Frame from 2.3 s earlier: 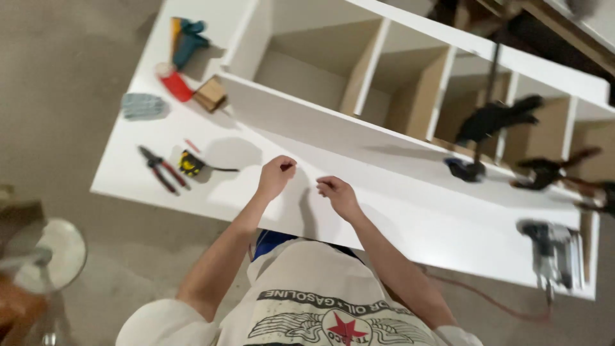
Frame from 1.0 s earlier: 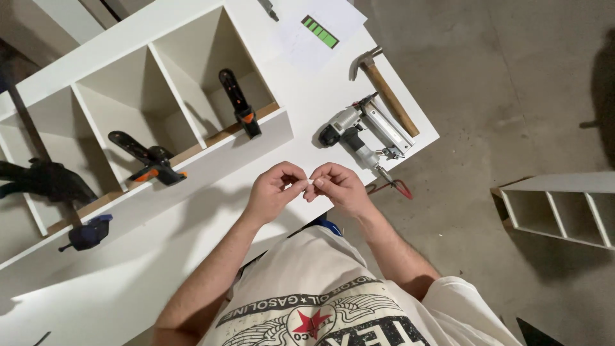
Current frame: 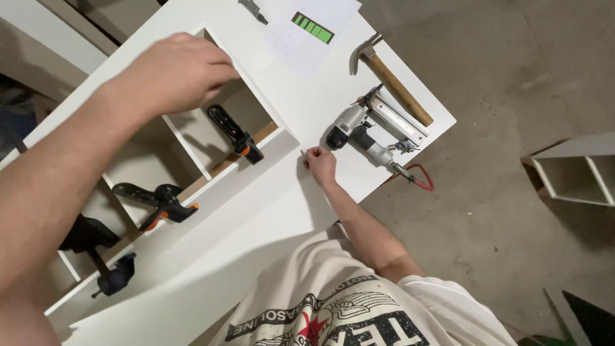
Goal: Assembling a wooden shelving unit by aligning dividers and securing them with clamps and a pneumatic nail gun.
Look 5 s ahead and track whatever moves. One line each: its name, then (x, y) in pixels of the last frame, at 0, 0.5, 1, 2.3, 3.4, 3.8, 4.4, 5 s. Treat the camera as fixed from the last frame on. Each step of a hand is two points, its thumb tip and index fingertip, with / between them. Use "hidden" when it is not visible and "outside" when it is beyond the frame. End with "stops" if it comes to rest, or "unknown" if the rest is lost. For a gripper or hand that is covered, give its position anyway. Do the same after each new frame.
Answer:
left hand: (222, 85)/(230, 78) (199, 146)/(184, 164) (249, 161)/(229, 149) (247, 160)/(231, 162) (245, 157)/(228, 158) (246, 156)/(230, 159) (221, 200)/(223, 190) (174, 140)/(176, 127)
right hand: (309, 154)/(307, 157) (306, 151)/(305, 153) (304, 152)/(305, 153) (301, 149)/(303, 151) (295, 149)/(297, 140) (295, 149)/(297, 141) (351, 158)/(349, 159) (302, 174)/(301, 178)

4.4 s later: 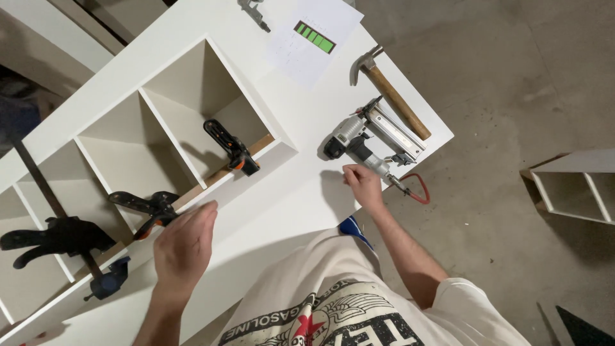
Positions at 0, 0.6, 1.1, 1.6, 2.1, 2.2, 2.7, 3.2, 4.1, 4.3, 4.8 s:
silver pneumatic nail gun: (371, 137) (371, 137) (371, 137) (371, 137) (371, 137) (371, 137) (371, 137) (371, 137) (373, 139) (374, 141) (364, 152)
left hand: (211, 214)/(213, 204) (165, 158)/(168, 144) (267, 129)/(262, 123) (271, 130)/(263, 122) (272, 132)/(266, 122) (272, 134)/(266, 122) (267, 163)/(266, 115) (267, 154)/(265, 122) stops
right hand: (344, 171)/(343, 171) (296, 185)/(295, 188) (257, 188)/(276, 164) (252, 186)/(269, 154) (253, 184)/(268, 154) (255, 184)/(268, 155) (259, 183)/(266, 156) (285, 160)/(272, 139) (358, 165)/(367, 150) (355, 170)/(364, 153) (334, 175)/(341, 161)

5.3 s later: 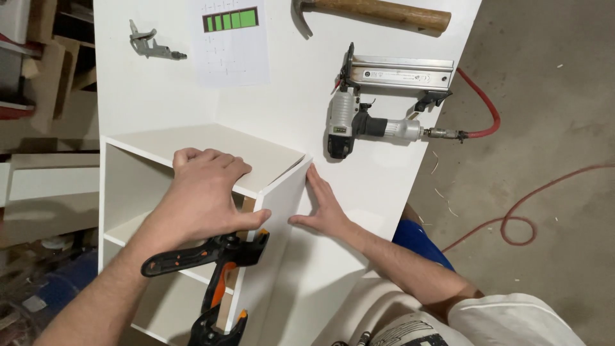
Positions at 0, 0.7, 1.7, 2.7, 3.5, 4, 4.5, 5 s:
silver pneumatic nail gun: (382, 102) (382, 102) (382, 102) (370, 243) (350, 241) (349, 241) (343, 242) (338, 246)
left hand: (266, 216)/(246, 172) (270, 230)/(243, 173) stops
right hand: (287, 218)/(307, 165) (281, 218)/(302, 163) (365, 152)/(368, 126) (379, 260)/(352, 247) (352, 256)/(325, 245) (353, 256)/(323, 246) (348, 255)/(319, 248) (345, 256)/(317, 250)

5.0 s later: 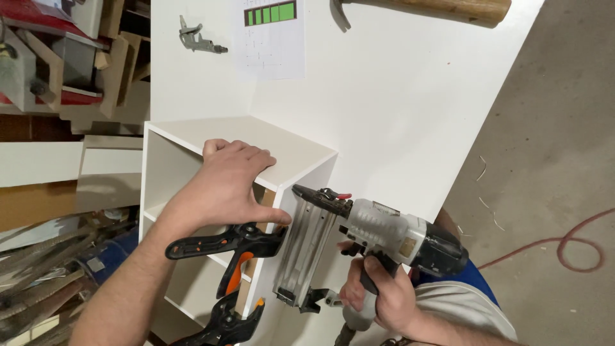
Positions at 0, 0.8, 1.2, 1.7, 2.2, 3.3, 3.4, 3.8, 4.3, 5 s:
silver pneumatic nail gun: (361, 247) (369, 240) (454, 219) (453, 180) (449, 125) (406, 111) (414, 110) stops
left hand: (291, 223)/(271, 172) (291, 224)/(272, 172) (286, 228)/(275, 157) (155, 249)/(142, 207) (313, 318)/(324, 311) (335, 243)/(341, 237) (353, 250)/(353, 240) (344, 245)/(339, 234) (220, 267)/(222, 243) (225, 177)/(240, 150)
right hand: (368, 258)/(340, 249) (380, 257)/(349, 244) (437, 244)/(446, 258) (458, 220)/(452, 164) (432, 164)/(418, 123) (341, 159)/(328, 146) (342, 158)/(332, 145) (348, 160)/(344, 142) (348, 176)/(349, 157) (338, 181)/(338, 158)

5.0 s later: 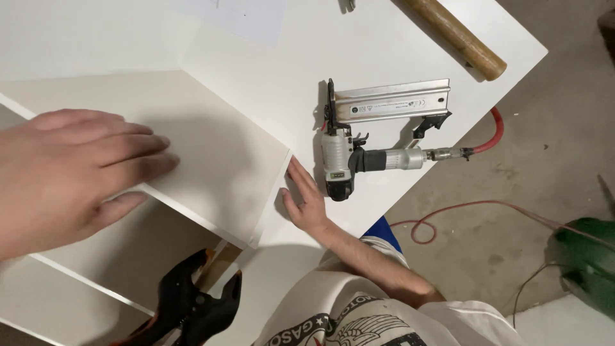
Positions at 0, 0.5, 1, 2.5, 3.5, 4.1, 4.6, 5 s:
silver pneumatic nail gun: (377, 133) (377, 133) (377, 133) (373, 135) (334, 207) (328, 205) stops
left hand: (138, 193)/(170, 157) (147, 146)/(178, 156) (138, 156)/(170, 159) (145, 158)/(194, 153) (153, 148)/(201, 151) (137, 148)/(198, 149) (173, 148)/(205, 153) (170, 148)/(205, 152)
right hand: (284, 189)/(290, 164) (285, 183)/(301, 158) (285, 178)/(291, 152) (380, 165)/(368, 150) (341, 209)/(334, 235) (335, 208)/(318, 209) (333, 208)/(314, 206) (333, 208)/(324, 230)

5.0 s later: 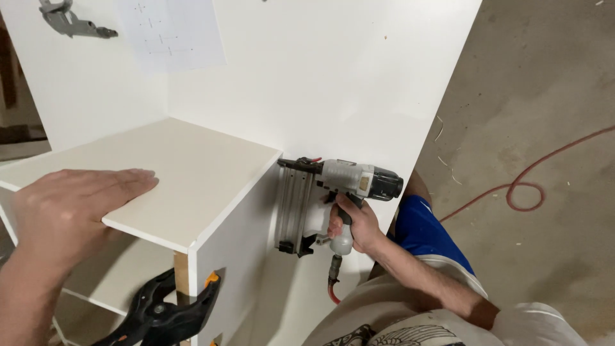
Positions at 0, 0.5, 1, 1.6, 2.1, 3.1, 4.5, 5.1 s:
silver pneumatic nail gun: (331, 195) (334, 227) (326, 226) (326, 227) (322, 228) (427, 225) (349, 104) (349, 104)
left hand: (117, 179)/(149, 174) (111, 184)/(149, 175) (120, 182)/(150, 174) (116, 181)/(149, 174) (121, 181)/(151, 175) (87, 239)/(74, 169) (329, 298)/(323, 289) (222, 286)/(175, 303)
right hand: (338, 193)/(337, 220) (343, 232)/(340, 263) (334, 231)/(313, 233) (335, 232)/(313, 235) (327, 234)/(308, 235) (438, 271)/(444, 217) (318, 173)/(306, 166) (315, 177)/(292, 155)

